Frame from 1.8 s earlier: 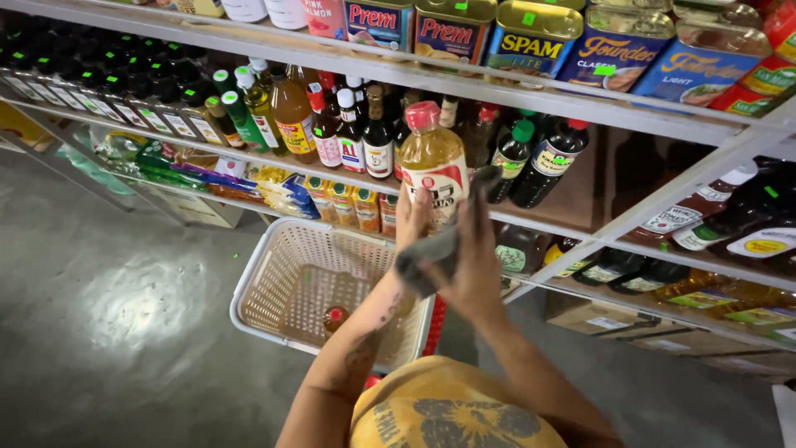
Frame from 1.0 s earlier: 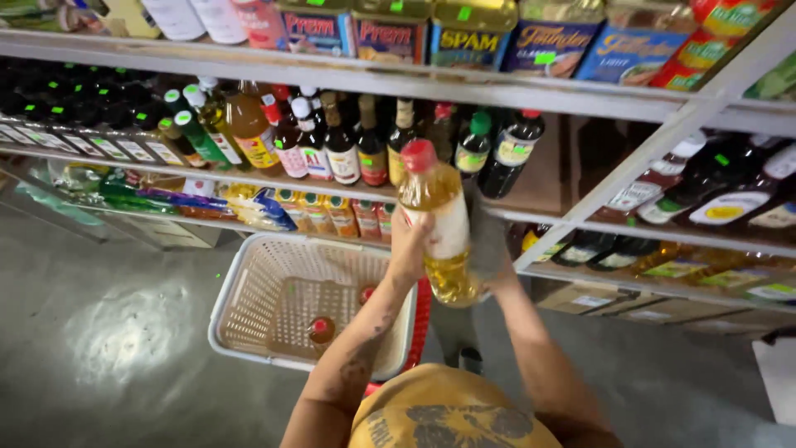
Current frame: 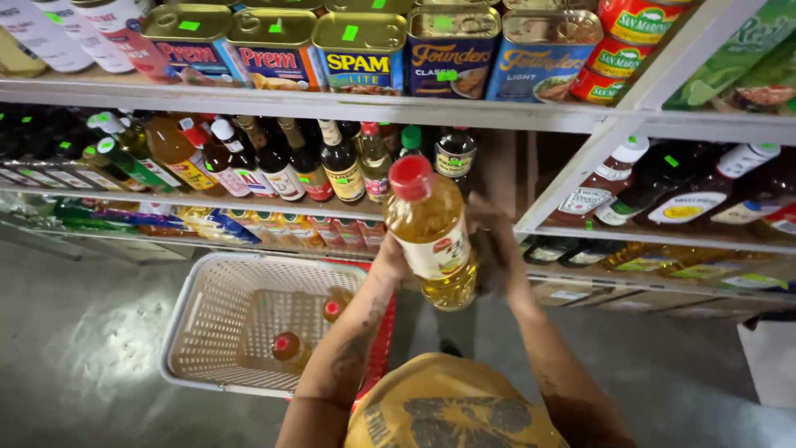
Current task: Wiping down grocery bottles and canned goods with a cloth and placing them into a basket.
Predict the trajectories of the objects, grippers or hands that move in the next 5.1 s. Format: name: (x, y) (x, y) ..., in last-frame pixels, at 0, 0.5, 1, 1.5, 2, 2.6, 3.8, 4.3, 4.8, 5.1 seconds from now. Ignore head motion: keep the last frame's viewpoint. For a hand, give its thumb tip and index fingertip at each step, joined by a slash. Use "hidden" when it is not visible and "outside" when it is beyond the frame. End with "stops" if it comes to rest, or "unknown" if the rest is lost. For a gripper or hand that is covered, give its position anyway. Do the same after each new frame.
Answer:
red-capped mirin bottle: (433, 236) (502, 254) (498, 194) (496, 164) (483, 166) (485, 160) hidden hidden (498, 153) (498, 153)
red-capped mirin bottle: (336, 309) (336, 309) (336, 309) (336, 309) (336, 309) (336, 309) (379, 292) (356, 306) (378, 269) (387, 244)
gray cloth: (486, 255) (469, 290) hidden hidden hidden (481, 207) (391, 312) (340, 302) (383, 234) (361, 312)
left hand: (428, 249)/(431, 201) (482, 275)/(484, 205) (483, 209)/(472, 193) (484, 196)/(472, 187) (491, 181)/(473, 182) (494, 179)/(480, 183) (380, 323)/(378, 322) (343, 335)/(326, 297) (366, 270)/(347, 239) (354, 239)/(361, 216)
right hand: (476, 223)/(465, 208) (462, 284)/(500, 238) (472, 203)/(500, 199) (503, 183)/(505, 165) (481, 197)/(502, 173) (488, 178)/(495, 172) (384, 302)/(377, 286) (324, 303)/(326, 279) (381, 214)/(376, 198) (340, 310)/(363, 246)

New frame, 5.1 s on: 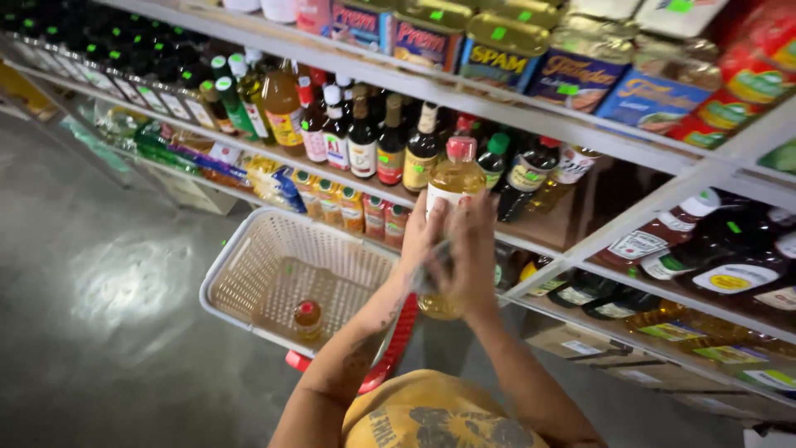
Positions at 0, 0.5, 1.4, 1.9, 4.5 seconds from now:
red-capped mirin bottle: (450, 224) (498, 223) (525, 247) (510, 228) (577, 205)
gray cloth: (437, 259) (502, 244) (537, 220) (524, 285) hidden
left hand: (443, 200)/(446, 187) (488, 189)/(474, 170) (521, 224)/(507, 200) (474, 186)/(497, 186) (563, 227)/(548, 197)
right hand: (417, 254)/(456, 203) (503, 234)/(528, 204) (534, 217)/(575, 193) (512, 271)/(508, 258) (585, 225)/(571, 213)

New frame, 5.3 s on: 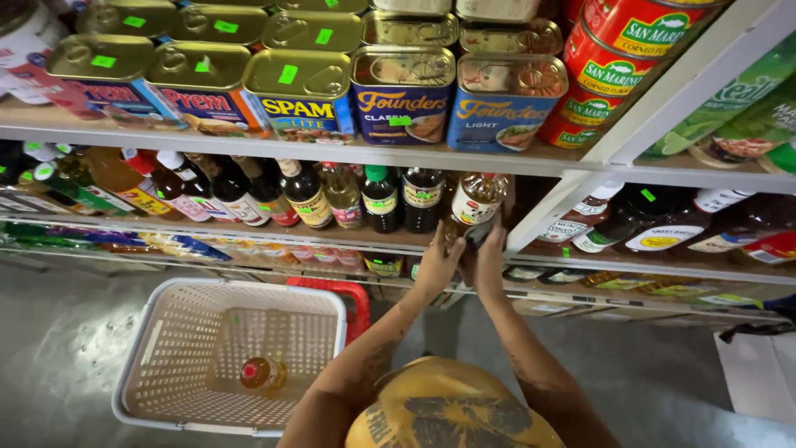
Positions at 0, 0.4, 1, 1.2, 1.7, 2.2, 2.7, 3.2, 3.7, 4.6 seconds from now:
red-capped mirin bottle: (476, 202) (488, 208) (507, 208) (510, 209) (513, 203) stops
red-capped mirin bottle: (261, 373) (261, 373) (261, 373) (261, 373) (261, 373) (261, 373) (273, 358) (234, 356) (284, 348) (304, 339)
gray cloth: (476, 236) (475, 257) (471, 268) (473, 268) (460, 288) (316, 332) (299, 352) (254, 297) (275, 260) (407, 358)
left hand: (464, 241)/(441, 223) (473, 235)/(457, 225) (502, 226)/(479, 214) (503, 227)/(481, 215) (475, 241)/(464, 227) (283, 318)/(292, 319) (278, 361)/(262, 363) (264, 378)/(250, 330) (269, 312)/(294, 290) (274, 298)/(310, 260)
right hand: (475, 236)/(495, 214) (457, 265)/(494, 236) (452, 269)/(489, 241) (450, 269)/(488, 240) (450, 286)/(466, 258) (313, 338)/(310, 317) (314, 364)/(298, 347) (240, 318)/(247, 289) (265, 277)/(271, 232) (380, 301)/(365, 284)

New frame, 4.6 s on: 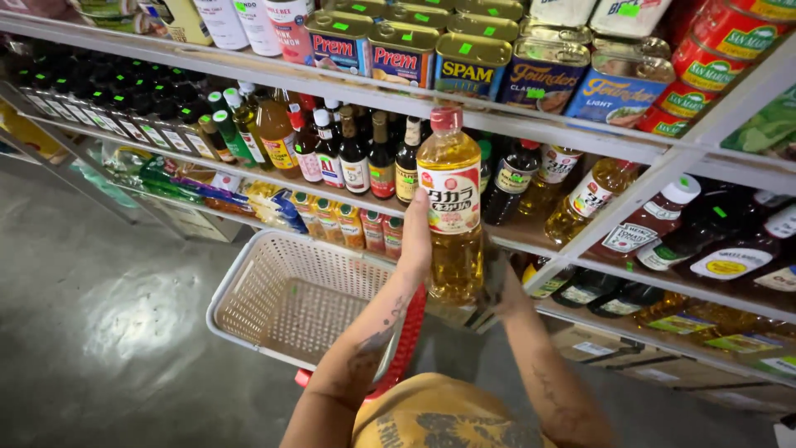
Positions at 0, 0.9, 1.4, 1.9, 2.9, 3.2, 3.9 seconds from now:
red-capped mirin bottle: (450, 207) (451, 187) (472, 177) (480, 241) (466, 189) (468, 201) (482, 239)
gray cloth: (490, 284) (465, 232) (508, 267) (509, 204) (486, 231) (496, 288) (509, 238)
left hand: (425, 185)/(441, 178) (467, 189)/(450, 178) (491, 197)/(456, 155) (468, 210)/(478, 191) (457, 182)/(456, 171) (449, 195)/(449, 174) (488, 221)/(481, 190)
right hand: (481, 227)/(461, 224) (459, 236)/(490, 196) (515, 229)/(508, 229) (501, 168)/(497, 176) (459, 239)/(497, 203) (498, 268)/(494, 247) (517, 218)/(512, 214)

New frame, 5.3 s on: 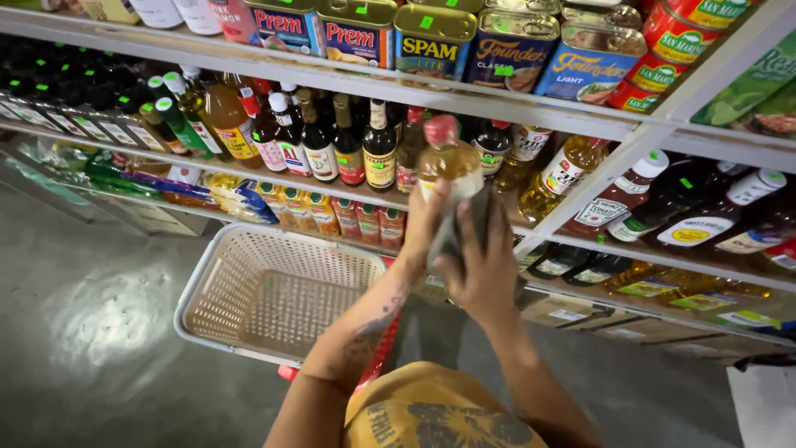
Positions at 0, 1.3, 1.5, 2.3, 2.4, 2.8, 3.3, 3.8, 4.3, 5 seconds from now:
red-capped mirin bottle: (448, 187) (506, 243) (544, 276) (537, 169) (534, 168) (533, 160) (527, 158) stops
gray cloth: (455, 236) (494, 301) (498, 287) (511, 242) (513, 238) (517, 222) (498, 251) (499, 240) (468, 232) (509, 218)
left hand: (448, 173)/(445, 161) (499, 283)/(505, 221) (516, 312)/(548, 246) (524, 192)/(505, 178) (522, 189)/(503, 176) (517, 201)/(500, 190) (517, 212)/(495, 192) (509, 207)/(491, 193) (502, 159)/(474, 123) (518, 177)/(499, 132)
right hand: (444, 254)/(467, 210) (517, 275)/(509, 252) (514, 296)/(527, 262) (508, 187)/(550, 176) (510, 185)/(549, 178) (508, 208)/(538, 187) (491, 234)/(521, 198) (498, 231)/(514, 204) (464, 211)/(483, 180) (507, 211)/(550, 191)

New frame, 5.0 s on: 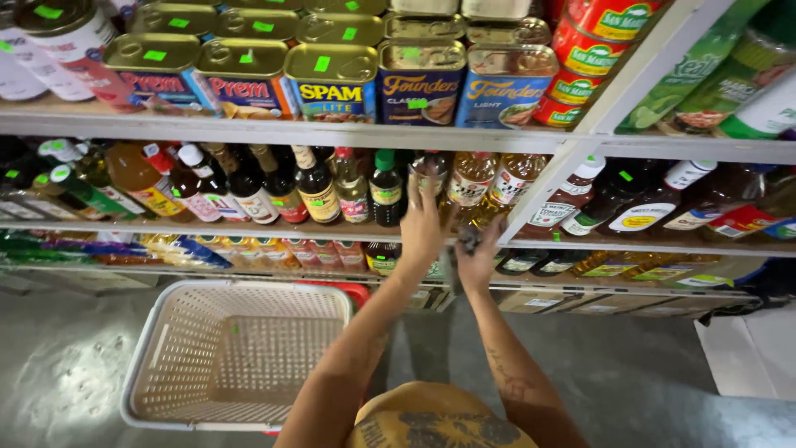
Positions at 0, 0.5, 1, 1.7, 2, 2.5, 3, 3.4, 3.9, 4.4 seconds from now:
gray cloth: (460, 246) (455, 268) (383, 357) (439, 358) (473, 359) (535, 361) (589, 161) (715, 119) outside outside
white plastic basket: (236, 355) (236, 355) (236, 355) (313, 337) (379, 340) (421, 351) (431, 363) stops
red plastic stool: (356, 295) (356, 295) (370, 297) (377, 269) (435, 276) hidden hidden hidden hidden hidden
white corned beef can: (424, 6) (424, 6) (424, 6) (424, 6) (424, 6) (424, 6) (424, 6) (424, 6) (424, 6) outside
white corned beef can: (496, 7) (496, 7) (496, 7) (496, 7) (496, 7) (496, 7) (496, 7) (496, 7) (496, 7) outside
left hand: (458, 209)/(429, 168) (448, 254)/(438, 223) (217, 326)/(192, 320) (210, 350)/(202, 339) (284, 345)/(272, 332) (331, 353)/(317, 338) (473, 155)/(479, 122) outside outside outside
right hand: (457, 238)/(496, 213) (450, 256)/(458, 242) (365, 328)/(376, 311) (430, 346)/(435, 343) (493, 358)/(493, 358) (537, 348)/(537, 350) (581, 161)/(606, 128) (620, 52)/outside (539, 22)/outside outside

